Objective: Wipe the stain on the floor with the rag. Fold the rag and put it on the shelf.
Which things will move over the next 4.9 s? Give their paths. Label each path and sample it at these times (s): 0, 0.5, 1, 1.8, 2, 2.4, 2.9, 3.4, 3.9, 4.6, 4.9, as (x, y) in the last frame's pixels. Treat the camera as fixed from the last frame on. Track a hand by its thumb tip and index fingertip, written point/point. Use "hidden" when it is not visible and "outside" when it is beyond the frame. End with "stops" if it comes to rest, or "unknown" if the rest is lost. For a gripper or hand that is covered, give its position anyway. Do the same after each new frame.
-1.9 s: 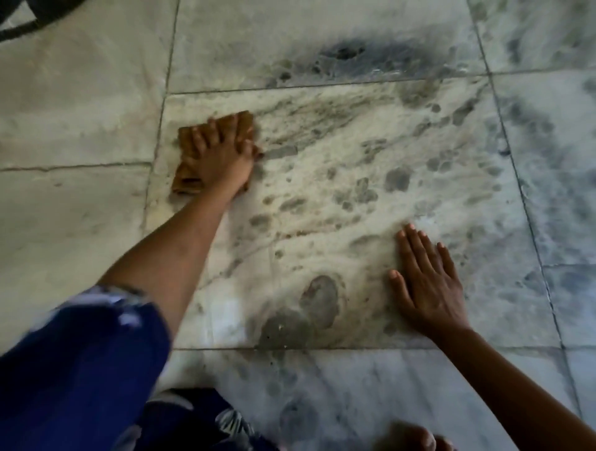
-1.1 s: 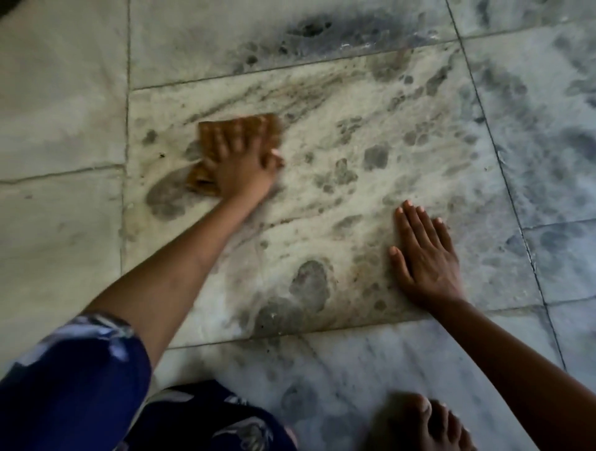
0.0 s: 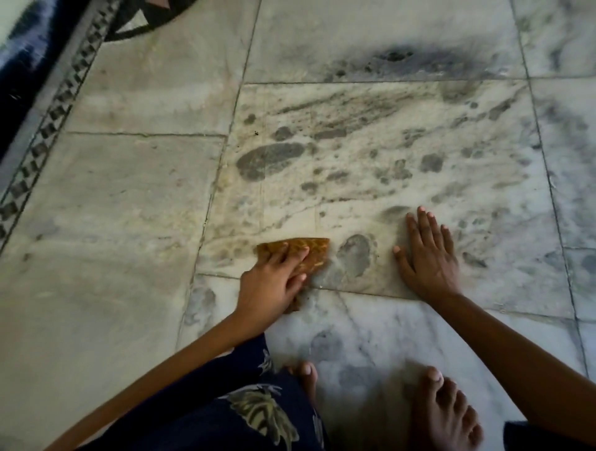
brown patterned rag: (294, 262) (287, 204) (301, 137) hidden hidden hidden hidden hidden hidden hidden hidden
left hand: (303, 271)/(304, 248) (265, 173)/(295, 179) (292, 101)/(314, 117) unknown
right hand: (397, 245)/(412, 214) (375, 198)/(393, 163) (373, 147)/(382, 121) unknown

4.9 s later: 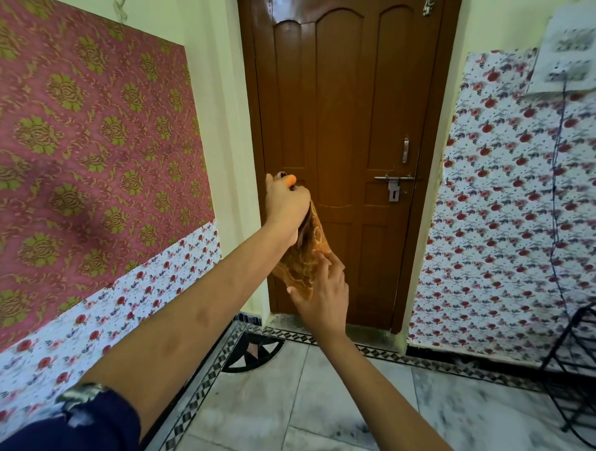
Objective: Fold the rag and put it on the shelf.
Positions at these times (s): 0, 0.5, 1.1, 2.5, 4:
brown patterned rag: (304, 247) (293, 269) (271, 277) (304, 302) (326, 305)
left hand: (299, 191)/(294, 175) (291, 195)/(282, 189) (282, 195)/(274, 192) (267, 246)/(262, 248) (311, 276)/(308, 256)
right hand: (288, 286)/(318, 254) (320, 274)/(328, 268) (300, 281)/(297, 278) (359, 258)/(359, 260) (316, 262)/(316, 260)

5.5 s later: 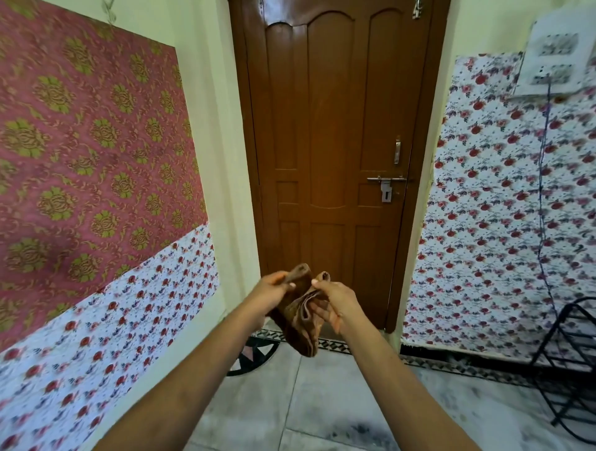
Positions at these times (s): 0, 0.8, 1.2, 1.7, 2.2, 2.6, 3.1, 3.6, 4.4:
brown patterned rag: (300, 312) (305, 293) (306, 312) (334, 345) (486, 352) outside outside outside outside
left hand: (293, 283)/(302, 280) (288, 289)/(290, 290) (295, 301)/(288, 300) (318, 327)/(315, 323) (469, 331)/(458, 328) (590, 334)/(575, 330) outside outside outside
right hand: (309, 284)/(315, 285) (329, 284)/(318, 291) (321, 301)/(321, 303) (350, 335)/(350, 337) (508, 342)/(502, 346) outside outside outside outside

